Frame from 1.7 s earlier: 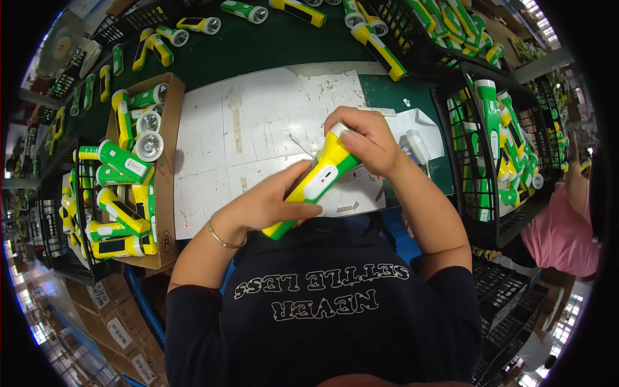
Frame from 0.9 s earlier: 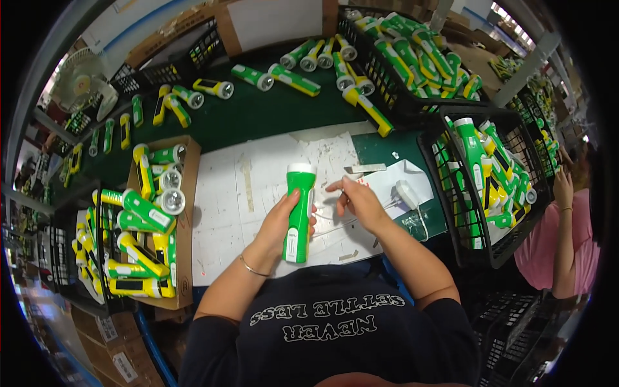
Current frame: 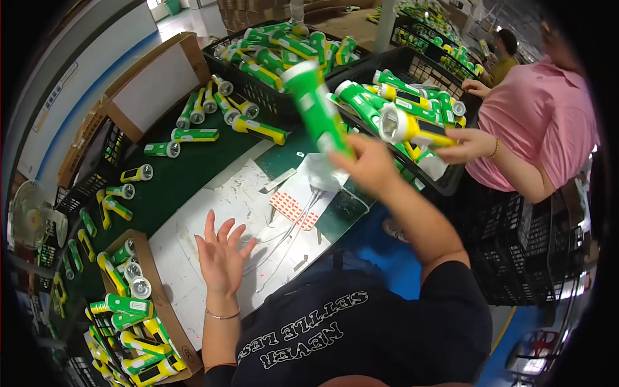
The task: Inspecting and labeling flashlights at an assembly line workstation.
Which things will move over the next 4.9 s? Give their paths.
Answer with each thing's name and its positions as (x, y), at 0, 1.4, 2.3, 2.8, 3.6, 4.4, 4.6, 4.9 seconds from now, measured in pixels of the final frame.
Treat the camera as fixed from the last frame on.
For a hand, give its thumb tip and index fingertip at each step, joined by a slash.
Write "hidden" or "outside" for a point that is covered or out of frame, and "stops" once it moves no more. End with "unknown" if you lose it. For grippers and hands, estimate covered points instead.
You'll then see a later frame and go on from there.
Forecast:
green and yellow flashlight: (317, 109) (366, 108) stops
green and yellow flashlight: (418, 128) (219, 127) (208, 244) hidden hidden hidden hidden hidden
green and yellow flashlight: (259, 130) (259, 130) (259, 130) (259, 130) (259, 130) (259, 130) (246, 125) (254, 136)
left hand: (196, 237)/(214, 213) (146, 224)/(78, 187) (190, 271)/(171, 228) unknown
right hand: (330, 160)/(339, 156) (373, 164)/(372, 147) (256, 300)/(249, 280) (255, 296)/(252, 288) (238, 248)/(239, 250) (227, 218)/(231, 214) (247, 143)/(255, 130) (256, 146)/(266, 140)

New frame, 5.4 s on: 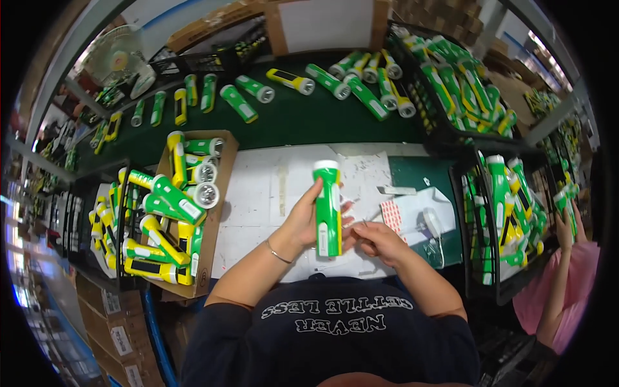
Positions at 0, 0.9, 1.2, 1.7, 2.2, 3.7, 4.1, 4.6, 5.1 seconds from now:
green and yellow flashlight: (328, 209) (332, 220) (325, 220) (328, 218) (309, 202) (310, 218) (324, 214) (329, 211) (307, 183)
white charging cable: (348, 227) (348, 227) (348, 227) (348, 227) (348, 227) (335, 216) (342, 218) (346, 218) (360, 223)
left hand: (321, 181)/(342, 186) (330, 196)/(344, 199) (319, 198)/(338, 213) (328, 200)/(336, 203) (293, 182)/(317, 188) (315, 243)/(310, 205) (327, 238)/(316, 202) (324, 230)/(320, 198) (314, 204)/(297, 180)
right hand: (356, 226)/(344, 237) (339, 261)/(334, 262) (326, 265)/(324, 262) (350, 240)/(355, 238) (325, 300)/(342, 295) (336, 219)/(344, 212) (343, 221)/(347, 223) (343, 219)/(348, 226) (362, 228)/(367, 226)

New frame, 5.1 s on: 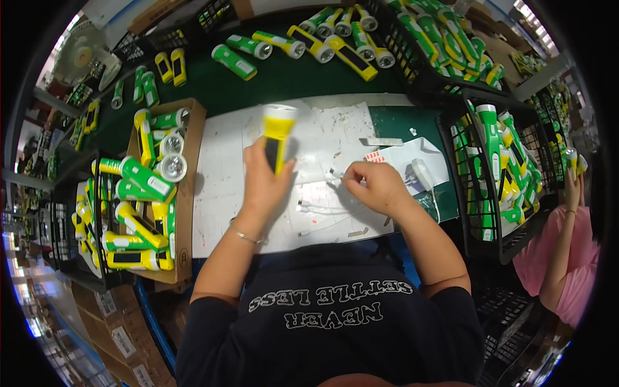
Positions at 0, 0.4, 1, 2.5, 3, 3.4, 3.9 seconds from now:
green and yellow flashlight: (277, 140) (413, 109) (501, 148) hidden hidden hidden hidden
green and yellow flashlight: (234, 62) (234, 62) (225, 58) (293, 187) (287, 178) stops
white charging cable: (340, 176) hidden hidden (311, 168) (311, 168) (311, 168) hidden
left hand: (288, 163)/(266, 139) (319, 142)/(323, 118) (252, 66)/(239, 60) (289, 163)/(305, 166) (285, 154)/(299, 158) (269, 156)/(292, 153) (297, 155)/(298, 148)
right hand: (344, 182)/(350, 181) (409, 162)/(415, 144) (495, 167)/(502, 177) (339, 197)/(343, 186) (317, 194)/(322, 192) (305, 215)/(314, 213) (299, 200)/(322, 195)

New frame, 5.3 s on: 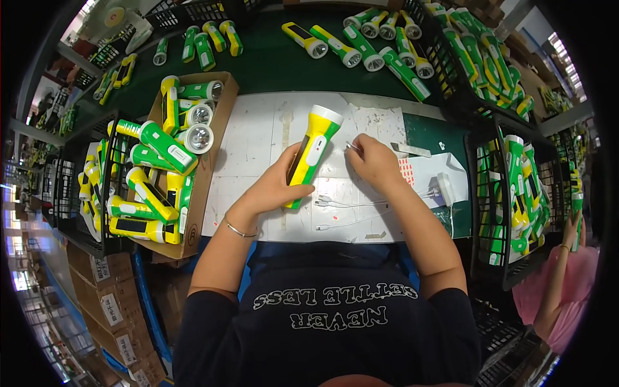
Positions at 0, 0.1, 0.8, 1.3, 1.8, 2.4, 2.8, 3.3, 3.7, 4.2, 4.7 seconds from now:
green and yellow flashlight: (311, 157) (315, 154) (335, 157) (336, 159) (322, 129) (526, 157) (512, 167) stops
green and yellow flashlight: (305, 40) (305, 40) (305, 40) (305, 40) (305, 40) (305, 40) (303, 40) (319, 108) (334, 155) (332, 168) (331, 165)
white charging cable: (353, 148) (352, 156) (360, 165) (358, 167) (361, 169) (365, 171) (365, 171) (365, 171) hidden hidden hidden
left hand: (310, 190)/(308, 152) (314, 189)/(308, 145) (318, 191)/(321, 144) (322, 192)/(322, 148) (339, 163)/(327, 129) (337, 109)/(325, 85) (332, 71)/(319, 54) (298, 75)/(317, 65) (325, 133)/(340, 134) (326, 142)/(341, 151) (332, 141)/(339, 144)
right hand: (346, 154)/(356, 150) (347, 161)/(351, 161) (352, 167)/(355, 170) (349, 164)/(353, 167) (328, 195)/(332, 170) (521, 184)/(525, 195) (521, 196)/(528, 197) (452, 190)/(457, 167) (325, 204)/(346, 208) (322, 215)/(340, 218) (353, 188)/(359, 186)

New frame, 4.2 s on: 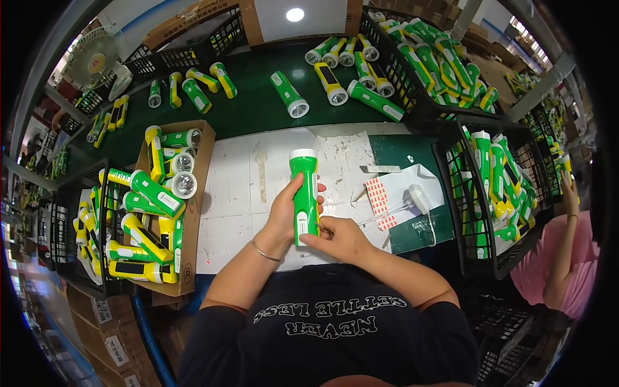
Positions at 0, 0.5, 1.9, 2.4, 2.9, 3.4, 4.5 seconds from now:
green and yellow flashlight: (305, 196) (303, 195) (298, 207) (283, 219) (305, 201) (322, 184) (482, 159)
green and yellow flashlight: (288, 94) (288, 94) (288, 94) (288, 94) (288, 94) (288, 94) (294, 108)
white charging cable: hidden hidden hidden (311, 207) (323, 202) hidden (341, 196)
left hand: (298, 173)/(314, 180) (303, 172)/(311, 173) (273, 238)/(267, 217) (298, 227)/(291, 194) (310, 218)/(294, 174) (311, 181)/(314, 160) (283, 107)/(269, 79)
right hand: (302, 241)/(321, 241) (327, 211)/(333, 209) (337, 214)/(329, 172) (310, 212)/(314, 206) (319, 208)/(320, 209) (319, 228)/(322, 206) (482, 168)/(486, 157)

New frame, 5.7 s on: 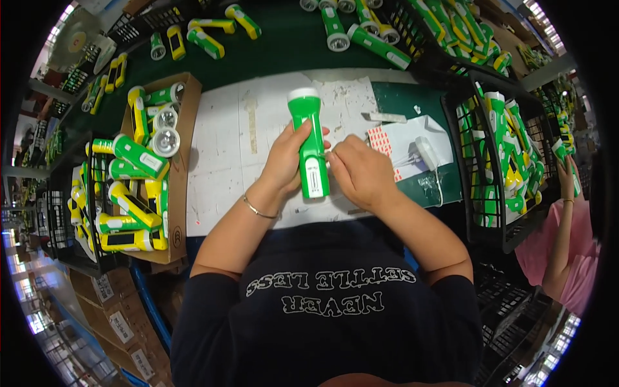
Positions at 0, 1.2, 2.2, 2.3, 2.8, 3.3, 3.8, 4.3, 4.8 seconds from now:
green and yellow flashlight: (309, 143) (306, 153) (296, 145) (299, 143) (302, 142) (284, 141) (313, 124) (512, 128) (500, 114)
white charging cable: hidden hidden (319, 140) (322, 140) (323, 147) (322, 158) (331, 160) (340, 162) (340, 162)
left hand: (306, 121)/(316, 123) (300, 172)/(299, 141) (302, 175)/(287, 138) (305, 174)/(289, 137) (300, 174)/(285, 136) (288, 154)/(269, 127) (316, 149)/(314, 118) (339, 80)/(335, 52) (316, 58)/(320, 41)
right hand: (333, 159)/(339, 161) (330, 160)/(323, 124) (316, 146)/(318, 146) (319, 146)/(321, 147) (320, 153)/(324, 155) (319, 163)/(320, 150) (336, 171)/(346, 162) (506, 145)/(513, 166) (494, 140)/(502, 145)

